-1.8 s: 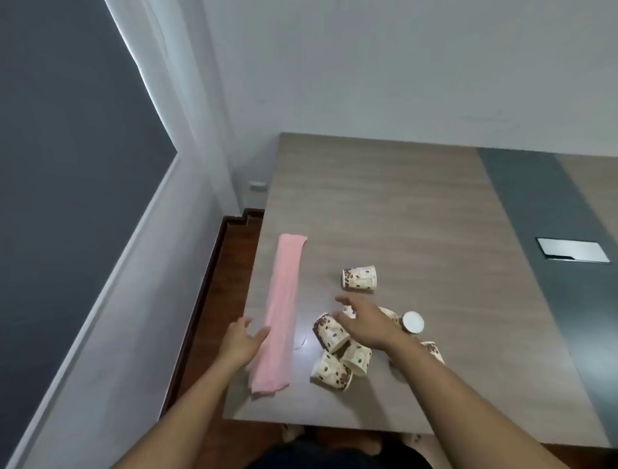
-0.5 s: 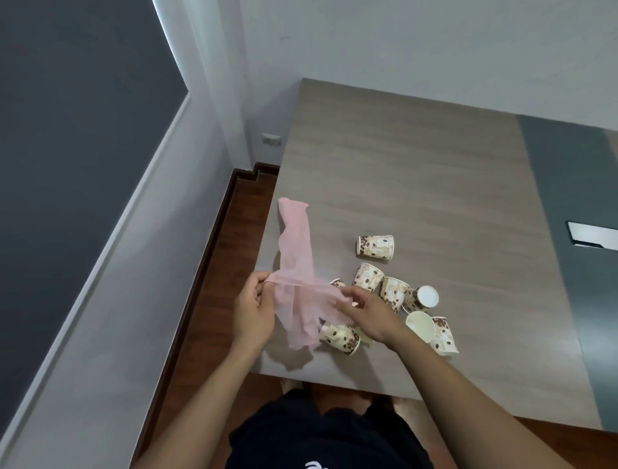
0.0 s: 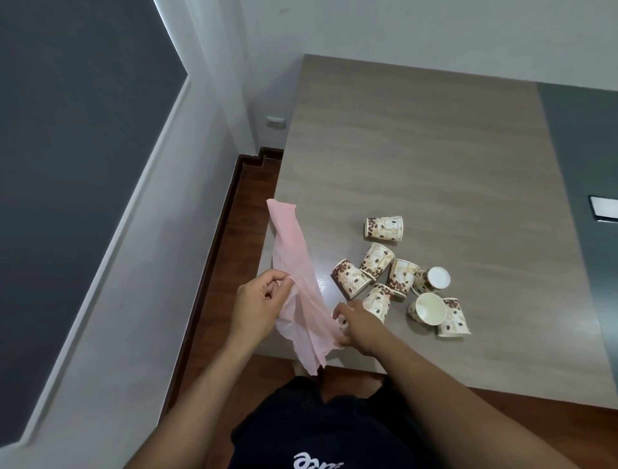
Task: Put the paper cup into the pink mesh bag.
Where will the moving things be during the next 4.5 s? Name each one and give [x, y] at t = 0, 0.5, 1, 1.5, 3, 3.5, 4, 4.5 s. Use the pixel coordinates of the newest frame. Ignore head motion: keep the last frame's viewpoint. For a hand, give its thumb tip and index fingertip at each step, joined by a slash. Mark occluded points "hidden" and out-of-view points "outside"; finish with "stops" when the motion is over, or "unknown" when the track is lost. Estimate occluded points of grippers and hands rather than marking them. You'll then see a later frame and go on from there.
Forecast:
pink mesh bag: [301, 290] [305, 295] [302, 280] [305, 276] [317, 300] [331, 287] stops
patterned paper cup: [344, 322] [355, 311] [331, 309] [308, 289] [303, 308] hidden hidden hidden
patterned paper cup: [378, 301] [378, 301] [378, 301] [378, 301] [402, 285] hidden hidden hidden
left hand: [290, 281]/[294, 286] [280, 280]/[283, 289] [288, 281]/[287, 289] [277, 257]/[284, 275] [298, 268]/[307, 270] [338, 262]/[351, 260] [316, 248]/[327, 248] [326, 253]/[337, 254]
right hand: [340, 344]/[337, 318] [350, 317]/[367, 314] [346, 290]/[344, 311] [331, 273]/[315, 286] [418, 293]/[405, 297] [339, 290]/[336, 297] [396, 273]/[386, 281] [409, 322]/[410, 316]

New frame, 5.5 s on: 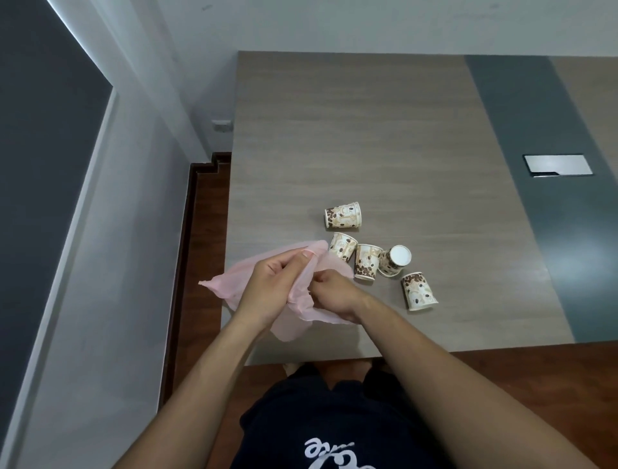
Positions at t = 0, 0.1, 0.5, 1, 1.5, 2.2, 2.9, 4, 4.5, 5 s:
pink mesh bag: [295, 290] [297, 287] [317, 286] [323, 288] [317, 292] [329, 295] [346, 286] [331, 271] [329, 271] [325, 275]
patterned paper cup: [418, 292] [418, 292] [417, 291] [424, 290] [360, 287] [342, 302] [372, 277] hidden hidden hidden
patterned paper cup: [395, 260] [395, 260] [395, 260] [395, 260] [395, 260] [393, 260] [408, 241] [331, 276] stops
patterned paper cup: [367, 262] [367, 262] [367, 262] [367, 262] [367, 262] [367, 262] [367, 262] [367, 262] [365, 260] [384, 225]
left hand: [303, 254]/[317, 250] [307, 253]/[320, 250] [323, 249]/[337, 246] [323, 246]/[335, 242] [328, 245]/[340, 241] [313, 240]/[322, 233] [309, 239]/[319, 234] [309, 222]/[318, 214] [292, 224]/[303, 219] [289, 223]/[301, 219]
right hand: [311, 287]/[299, 297] [319, 276]/[308, 283] [418, 276]/[411, 284] [420, 290]/[418, 294] [362, 264]/[363, 273] [392, 244]/[389, 245] [422, 225]/[425, 227] [372, 207]/[360, 213] [363, 259]/[366, 244] [386, 205]/[377, 218]

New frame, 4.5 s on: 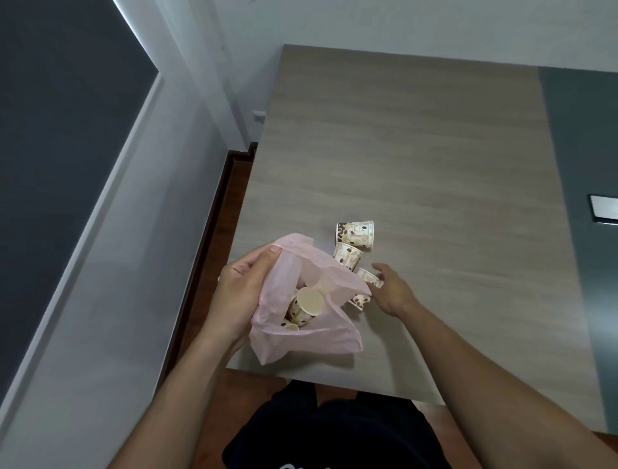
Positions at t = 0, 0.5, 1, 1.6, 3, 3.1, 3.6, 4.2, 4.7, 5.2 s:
pink mesh bag: [304, 305] [299, 308] [283, 316] [302, 301] [279, 301] [277, 298] [293, 286] [285, 285] [289, 288] [272, 300]
patterned paper cup: [364, 288] [382, 260] hidden hidden hidden hidden hidden hidden hidden hidden
patterned paper cup: [347, 256] [347, 256] [347, 256] [347, 256] [347, 256] [347, 256] [347, 256] [357, 272] [367, 284] [330, 279]
left hand: [273, 247]/[288, 243] [270, 245]/[285, 243] [286, 249]/[305, 251] [274, 238]/[289, 237] [266, 219]/[282, 217] [270, 221]/[287, 220] [269, 223]/[286, 219] [243, 237]/[259, 234] [256, 234]/[275, 231] [258, 236]/[276, 233]
right hand: [364, 285]/[373, 269] [392, 237]/[381, 249] [277, 293]/[276, 300] [368, 250]/[357, 258] [299, 264]/[291, 273] [294, 267]/[289, 268] [368, 226]/[359, 230] [361, 277]/[356, 277] [358, 247]/[361, 257] [282, 277]/[269, 296]

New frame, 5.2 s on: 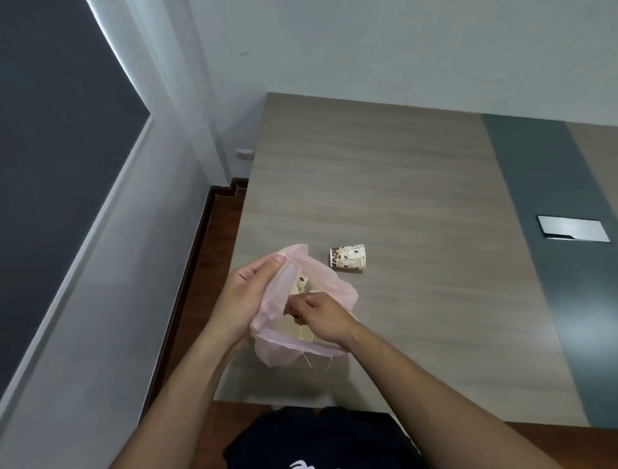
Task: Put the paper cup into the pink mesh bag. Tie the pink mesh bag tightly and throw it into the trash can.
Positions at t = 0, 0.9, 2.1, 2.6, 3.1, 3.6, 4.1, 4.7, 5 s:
pink mesh bag: [295, 314] [295, 297] [322, 292] [314, 297] [328, 261] [329, 285] [320, 290] [320, 284] [325, 285]
patterned paper cup: [353, 283] [284, 274] hidden hidden hidden hidden hidden hidden hidden
patterned paper cup: [348, 257] [348, 257] [318, 289] [306, 295] hidden hidden hidden hidden hidden
left hand: [279, 256]/[294, 252] [254, 254]/[267, 249] [301, 230]/[313, 230] [293, 235]/[305, 234] [255, 185]/[266, 175] [266, 227]/[282, 222] [274, 238]/[286, 232] [323, 297]/[288, 277] [249, 288]/[260, 290]
right hand: [292, 297]/[281, 316] [368, 255]/[370, 252] [333, 290]/[333, 290] [318, 290]/[319, 290] [368, 272]/[389, 242] [367, 293]/[395, 276] [344, 238]/[349, 247] [381, 210]/[390, 231] [417, 213]/[417, 232]

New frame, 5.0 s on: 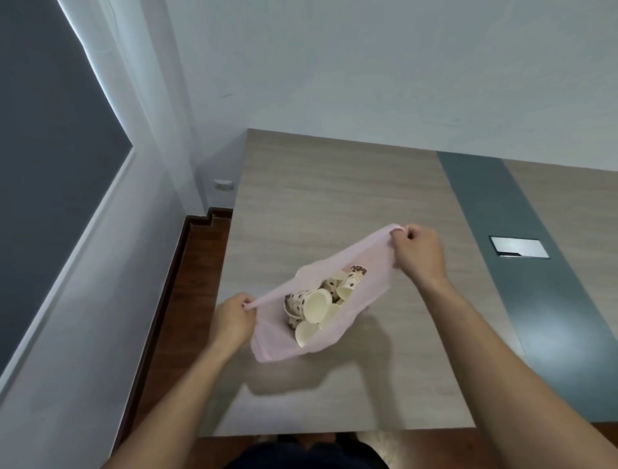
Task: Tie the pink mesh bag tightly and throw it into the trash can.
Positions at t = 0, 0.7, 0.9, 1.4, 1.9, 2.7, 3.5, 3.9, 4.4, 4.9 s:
pink mesh bag: [322, 302] [328, 268] [330, 266] [329, 270] [314, 263] [335, 297] [339, 301] [330, 291] [321, 308] [320, 306]
left hand: [247, 310]/[257, 312] [239, 233]/[256, 228] [258, 226]/[268, 220] [246, 227]/[251, 233] [227, 194]/[254, 205] [398, 281]/[377, 206] [357, 248]/[360, 259] [260, 173]/[277, 210] [265, 156]/[281, 197] [306, 200]/[335, 218]
right hand: [399, 233]/[401, 250] [445, 249]/[430, 241] [443, 239]/[423, 235] [433, 251]/[427, 249] [435, 240]/[426, 247] [409, 177]/[413, 196] [385, 201]/[356, 213] [337, 250]/[344, 246] [298, 257]/[318, 268] [315, 234]/[311, 232]

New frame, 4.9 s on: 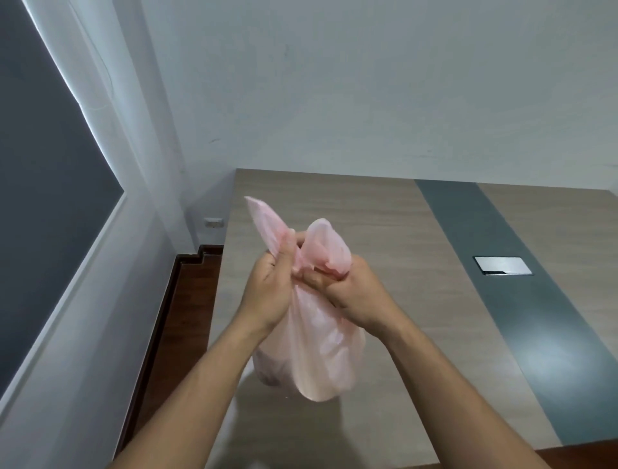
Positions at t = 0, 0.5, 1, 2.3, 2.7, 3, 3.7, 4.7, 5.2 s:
pink mesh bag: [309, 338] [311, 343] [306, 364] [308, 365] [298, 386] [304, 375] [311, 381] [312, 339] [324, 339]
left hand: [290, 237]/[318, 251] [293, 250]/[294, 272] [316, 270]/[325, 280] [317, 269]/[326, 268] [305, 270]/[317, 279] [305, 275]/[309, 299] [306, 290]/[301, 321] [262, 295]/[265, 314] [324, 303]/[310, 319]
right hand: [300, 268]/[296, 266] [326, 269]/[320, 267] [300, 292]/[294, 308] [314, 297]/[302, 317] [305, 340]/[297, 322] [297, 300]/[303, 313] [305, 313]/[305, 280] [365, 296]/[347, 315] [346, 275]/[324, 286]

